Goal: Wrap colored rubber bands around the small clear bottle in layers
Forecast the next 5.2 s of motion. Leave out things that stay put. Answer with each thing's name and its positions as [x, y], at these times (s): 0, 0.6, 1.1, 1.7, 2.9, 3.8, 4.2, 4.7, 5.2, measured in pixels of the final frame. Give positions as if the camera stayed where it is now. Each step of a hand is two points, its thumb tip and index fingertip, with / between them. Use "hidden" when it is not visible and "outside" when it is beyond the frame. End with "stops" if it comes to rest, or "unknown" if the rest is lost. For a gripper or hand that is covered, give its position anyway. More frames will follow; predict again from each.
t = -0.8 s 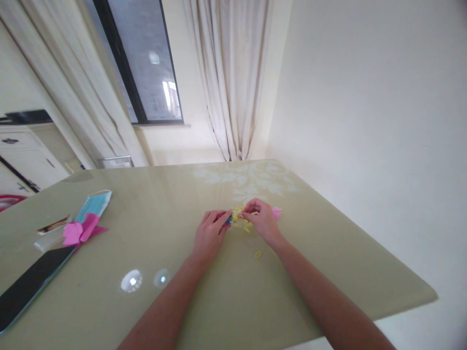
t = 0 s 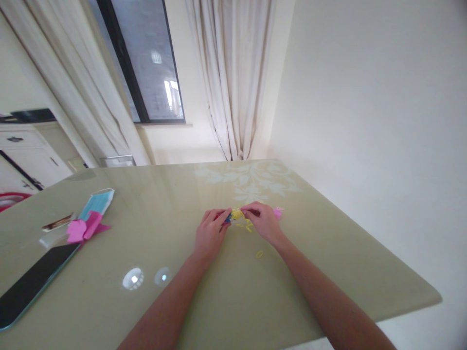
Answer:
small clear bottle of colored bands: [229, 218] [231, 220] [237, 224] [219, 211] [222, 213] [225, 216] [227, 217] [227, 216] [232, 221]
left hand: [226, 222]/[231, 209] [229, 225]/[234, 212] [236, 228]/[243, 215] [223, 214]/[220, 204] [225, 215]/[224, 204] [223, 220]/[228, 209] [224, 220]/[230, 209] [225, 221]/[230, 210] [231, 224]/[237, 213]
right hand: [243, 211]/[239, 212] [240, 213]/[241, 211] [242, 220]/[246, 213] [257, 223]/[254, 215] [251, 214]/[241, 208] [242, 210]/[239, 210] [239, 210]/[239, 213] [239, 211]/[243, 209] [239, 213]/[247, 213]

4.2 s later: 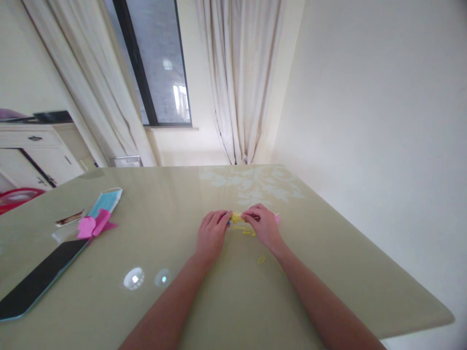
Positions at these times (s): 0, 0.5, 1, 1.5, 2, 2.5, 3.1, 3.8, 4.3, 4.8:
small clear bottle of colored bands: [230, 221] [230, 220] [234, 225] [235, 222] [224, 215] [223, 214] [221, 214] [217, 210] stops
bunch of yellow rubber bands: [238, 218] [238, 216] [242, 222] [249, 232] [249, 232] [249, 232] [238, 225] [248, 232] [248, 234] [253, 238]
left hand: [227, 224]/[233, 213] [227, 224]/[233, 213] [234, 228]/[240, 218] [233, 226]/[238, 216] [226, 219]/[225, 208] [225, 217]/[223, 207] [224, 216]/[221, 206] [220, 214]/[217, 204] stops
right hand: [242, 214]/[241, 217] [242, 215]/[246, 213] [242, 217]/[250, 217] [248, 216]/[248, 213] [265, 228]/[256, 223] [252, 218]/[243, 211] [242, 225]/[231, 223] [238, 215]/[231, 217] [253, 233]/[240, 240] [262, 228]/[253, 231]

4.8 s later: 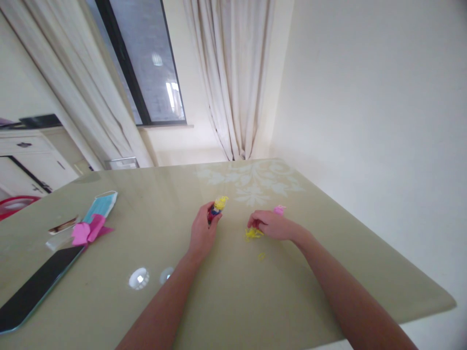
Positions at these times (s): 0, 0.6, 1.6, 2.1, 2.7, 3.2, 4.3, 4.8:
small clear bottle of colored bands: [215, 211] [215, 211] [219, 214] [231, 218] [229, 218] [235, 224] [232, 220] [237, 224]
bunch of yellow rubber bands: [253, 233] [250, 237] [254, 222] [240, 215] [237, 216] [242, 221] [240, 215] [242, 223]
left hand: [218, 213]/[215, 203] [219, 213]/[215, 204] [222, 216]/[221, 206] [231, 224]/[233, 213] [228, 223]/[231, 213] [234, 227]/[240, 217] [232, 223]/[235, 212] [236, 227]/[242, 219]
right hand: [262, 223]/[252, 227] [257, 228]/[241, 231] [253, 226]/[252, 225] [243, 212]/[244, 212] [244, 217]/[239, 217] [246, 218]/[251, 215] [246, 216]/[247, 216] [244, 224]/[251, 220]

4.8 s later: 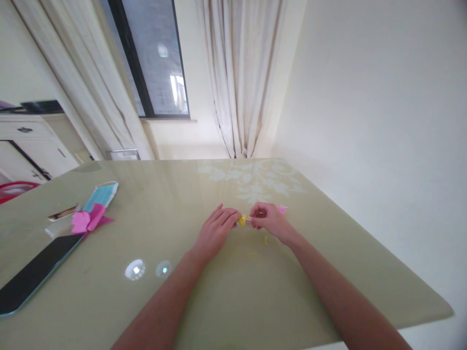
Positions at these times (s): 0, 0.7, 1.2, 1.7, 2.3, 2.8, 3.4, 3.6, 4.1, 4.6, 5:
small clear bottle of colored bands: [238, 222] [236, 219] [228, 213] [227, 213] [234, 218] [237, 222] [232, 216] stops
bunch of yellow rubber bands: [242, 221] [243, 216] [233, 207] [232, 208] [240, 215] [242, 220] [237, 214] stops
single yellow rubber band: [252, 256] [252, 256] [252, 256] [249, 256] [245, 215] hidden hidden hidden hidden hidden hidden
left hand: [236, 225]/[243, 217] [236, 223]/[240, 212] [230, 217]/[229, 207] [228, 217]/[228, 207] [234, 222]/[238, 213] [238, 225]/[242, 215] [232, 220]/[235, 209] stops
right hand: [245, 222]/[252, 219] [252, 218]/[254, 209] [264, 240]/[273, 243] [254, 260]/[252, 262] [244, 215]/[245, 218] [244, 218]/[254, 215] [249, 223]/[239, 216] [252, 220]/[239, 214] [253, 220]/[241, 212] [255, 220]/[242, 212] [253, 223]/[238, 214]

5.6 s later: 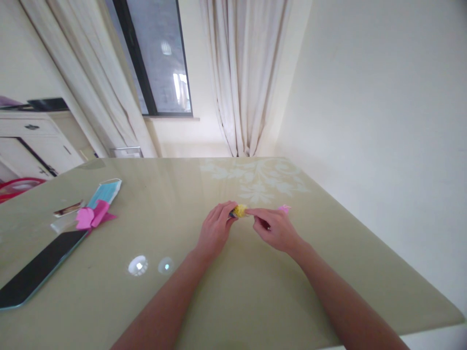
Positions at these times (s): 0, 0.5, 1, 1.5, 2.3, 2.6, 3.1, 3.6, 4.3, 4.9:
small clear bottle of colored bands: [233, 213] [236, 213] [227, 209] [234, 216] [239, 215] [237, 214] [239, 216] [240, 217] [242, 215] [288, 197]
pink bottle cap: [285, 209] [285, 209] [283, 211] [252, 210] [254, 214] [252, 212] [252, 213] [253, 213] [253, 210] [293, 183]
bunch of yellow rubber bands: [239, 210] [243, 210] [233, 203] [241, 213] [245, 214] [243, 213] [244, 214] [245, 215] [246, 213] [290, 191]
left hand: [235, 217]/[238, 205] [237, 218]/[239, 207] [233, 212]/[228, 201] [236, 219]/[238, 207] [237, 219]/[242, 210] [235, 219]/[240, 209] [237, 220]/[241, 210] [237, 221]/[242, 211] [243, 221]/[244, 207] [240, 219]/[238, 222]
right hand: [258, 220]/[245, 213] [259, 219]/[248, 214] [280, 209]/[282, 205] [252, 217]/[249, 204] [256, 205]/[257, 219] [253, 214]/[255, 217] [255, 211]/[252, 198] [252, 216]/[251, 201] [247, 212]/[253, 215] [285, 192]/[287, 193]

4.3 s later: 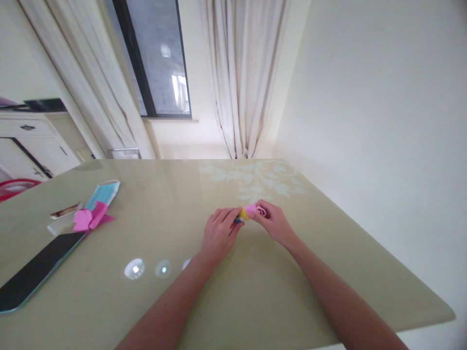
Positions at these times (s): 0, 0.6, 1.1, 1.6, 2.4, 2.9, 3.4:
small clear bottle of colored bands: [241, 217] [285, 198] stops
pink bottle cap: [251, 211] [290, 184] stops
bunch of yellow rubber bands: [244, 214] [287, 192] stops
left hand: [241, 222]/[242, 209] [238, 220]/[236, 224] [235, 222]/[230, 237] [232, 232]/[235, 241] unknown
right hand: [245, 214]/[251, 216] [283, 194]/[284, 195] [296, 188]/[296, 195] [246, 227]/[248, 235] [247, 220]/[248, 228] [247, 218]/[250, 227] [259, 201]/[262, 213]

